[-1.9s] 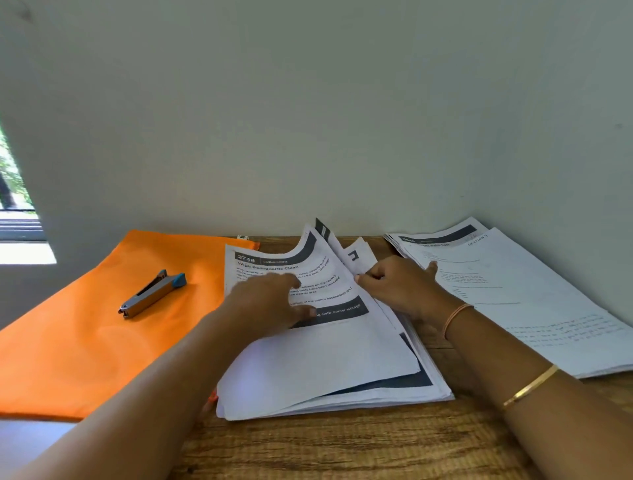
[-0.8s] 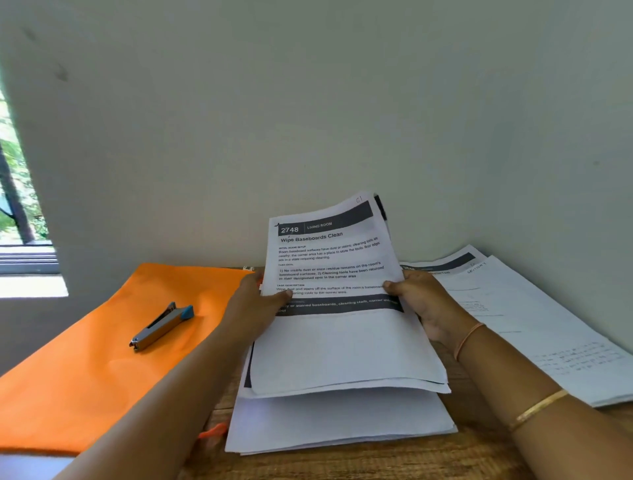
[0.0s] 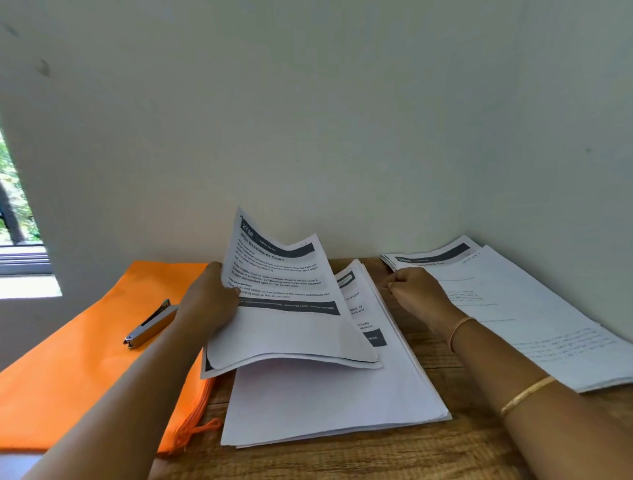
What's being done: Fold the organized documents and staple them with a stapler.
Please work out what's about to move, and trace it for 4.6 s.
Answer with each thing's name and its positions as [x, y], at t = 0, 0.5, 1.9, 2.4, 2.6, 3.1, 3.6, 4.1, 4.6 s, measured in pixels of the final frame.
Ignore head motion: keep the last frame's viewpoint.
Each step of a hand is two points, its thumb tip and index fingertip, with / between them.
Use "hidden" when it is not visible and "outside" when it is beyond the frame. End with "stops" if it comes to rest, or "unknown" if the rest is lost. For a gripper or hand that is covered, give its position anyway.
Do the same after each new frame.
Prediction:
stack of printed paper sheets: [287, 312] [291, 312] [321, 316] [302, 355] [300, 354] [308, 358] [305, 369] stops
left hand: [234, 284]/[232, 275] [239, 283]/[236, 275] [273, 292]/[262, 282] [251, 310]/[231, 292] [248, 306]/[229, 291] [307, 320]/[299, 290] [341, 319]/[349, 301] [355, 325]/[348, 302] [355, 323]/[331, 299]
right hand: [394, 288]/[378, 287] [382, 297]/[391, 311] [388, 278]/[384, 281] [360, 280]/[362, 301] [358, 295]/[360, 307] [360, 308]/[353, 300] [361, 312]/[350, 311] [387, 294]/[374, 283] [373, 298]/[373, 304]

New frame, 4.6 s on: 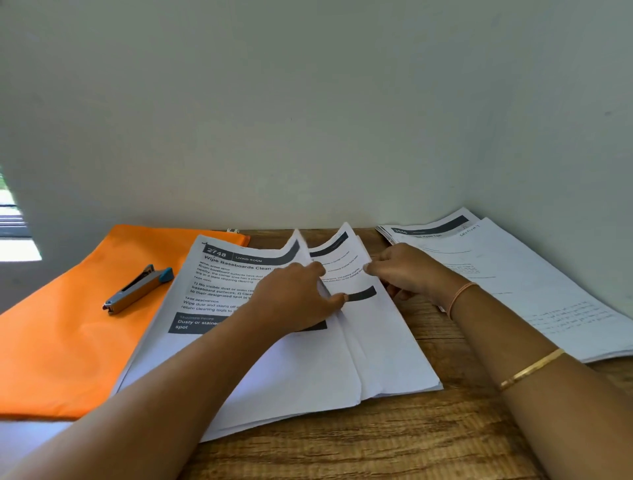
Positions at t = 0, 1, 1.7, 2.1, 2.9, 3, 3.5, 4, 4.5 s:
left hand: [348, 292]/[323, 268] [332, 272]/[326, 273] [333, 254]/[323, 269] [319, 278]/[301, 252] [312, 237]/[292, 243] [313, 247]/[301, 252] [293, 260]/[276, 229] [292, 262]/[292, 247] [308, 267]/[300, 212]
right hand: [368, 267]/[366, 274] [338, 256]/[340, 275] [324, 274]/[329, 269] [336, 278]/[337, 270] [305, 272]/[303, 260] [294, 281]/[289, 271] [383, 265]/[372, 256] [381, 258]/[370, 260] [346, 262]/[325, 268]

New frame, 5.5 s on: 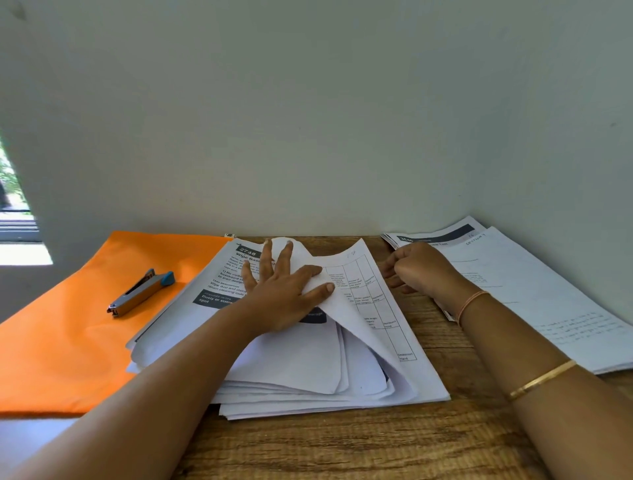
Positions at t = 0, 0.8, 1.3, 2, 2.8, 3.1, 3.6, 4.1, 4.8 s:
left hand: [332, 281]/[323, 265] [331, 290]/[315, 231] [327, 284]/[320, 265] [321, 274]/[319, 262] [321, 278]/[317, 262] [322, 282]/[317, 262] [324, 279]/[318, 228] [308, 264]/[328, 266] [317, 267]/[323, 265]
right hand: [396, 268]/[379, 272] [354, 273]/[346, 262] [378, 259]/[368, 257] [381, 278]/[377, 261] [375, 276]/[367, 263] [376, 271]/[366, 259] [359, 270]/[333, 250] [388, 265]/[379, 245] [389, 265]/[370, 255]

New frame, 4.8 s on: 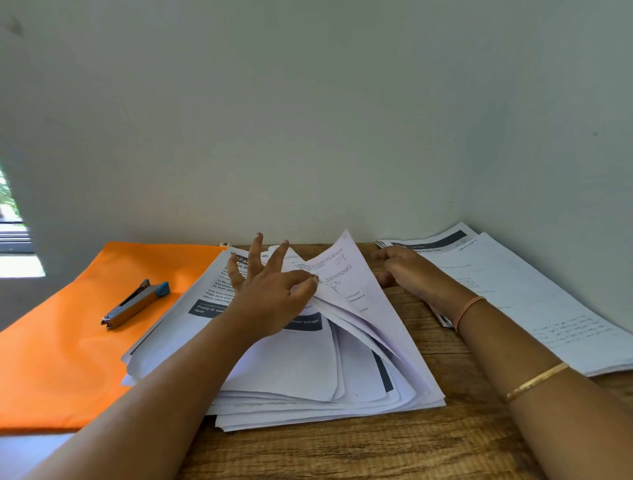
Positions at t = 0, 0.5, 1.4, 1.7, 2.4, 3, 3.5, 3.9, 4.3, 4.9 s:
left hand: [312, 275]/[319, 273] [335, 293]/[322, 247] [323, 289]/[316, 279] [323, 289]/[319, 279] [324, 290]/[319, 278] [326, 284]/[308, 241] [291, 261]/[289, 279] [290, 243]/[286, 280] [279, 251]/[276, 274] [310, 277]/[304, 266]
right hand: [384, 272]/[364, 263] [359, 261]/[330, 257] [382, 261]/[367, 261] [374, 266]/[380, 289] [374, 287]/[371, 286] [347, 285]/[329, 266] [324, 298]/[318, 280] [323, 293]/[319, 283] [330, 287]/[331, 267] [345, 281]/[341, 283]

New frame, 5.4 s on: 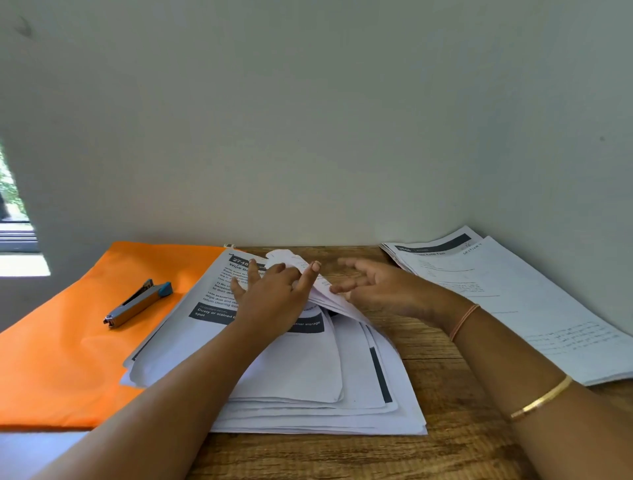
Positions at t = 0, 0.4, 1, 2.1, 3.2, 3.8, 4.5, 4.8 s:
stack of printed paper sheets: [295, 343] [296, 342] [305, 345] [334, 222] [334, 202] [332, 214] [329, 241] [314, 239]
left hand: [313, 265]/[304, 283] [322, 282]/[266, 228] [321, 261]/[300, 254] [288, 226]/[251, 194] [282, 233]/[274, 219] [281, 247]/[272, 241] [300, 256]/[306, 244] [312, 238]/[324, 236]
right hand: [344, 296]/[334, 260] [327, 310]/[331, 253] [340, 302]/[334, 270] [388, 201]/[386, 189] [374, 223]/[369, 217] [368, 245]/[361, 243] [366, 254]/[357, 234] [301, 259]/[339, 199]

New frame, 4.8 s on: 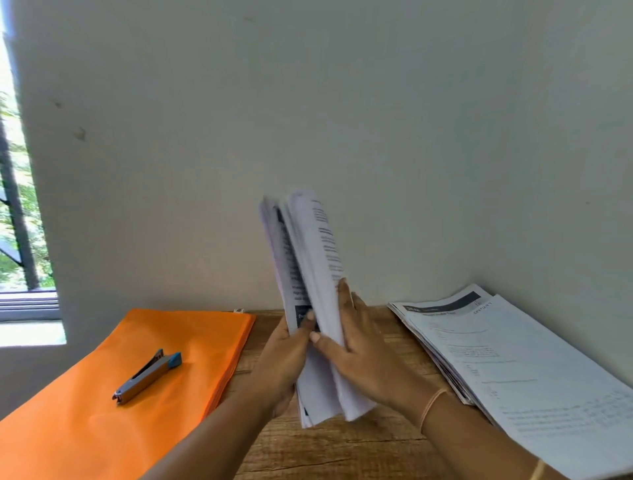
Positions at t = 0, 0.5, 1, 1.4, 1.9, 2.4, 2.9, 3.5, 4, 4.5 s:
stack of printed paper sheets: [318, 309] [328, 313] [370, 341] [363, 347] [340, 321] [311, 300] [336, 293] [326, 288] [327, 294] [347, 284]
left hand: [317, 308]/[328, 305] [326, 328]/[319, 311] [349, 362]/[354, 337] [345, 368]/[349, 347] [290, 307]/[301, 312] [285, 312]/[283, 301] [259, 320]/[239, 303] [270, 335]/[272, 333] [267, 342]/[262, 331] [252, 325]/[262, 316]
right hand: [306, 331]/[341, 269] [336, 315]/[346, 277] [398, 265]/[390, 254] [396, 276]/[390, 272] [389, 267]/[360, 288] [340, 329]/[336, 316] [397, 302]/[391, 287] [383, 316]/[379, 303] [384, 328]/[383, 317] [418, 345]/[398, 311]

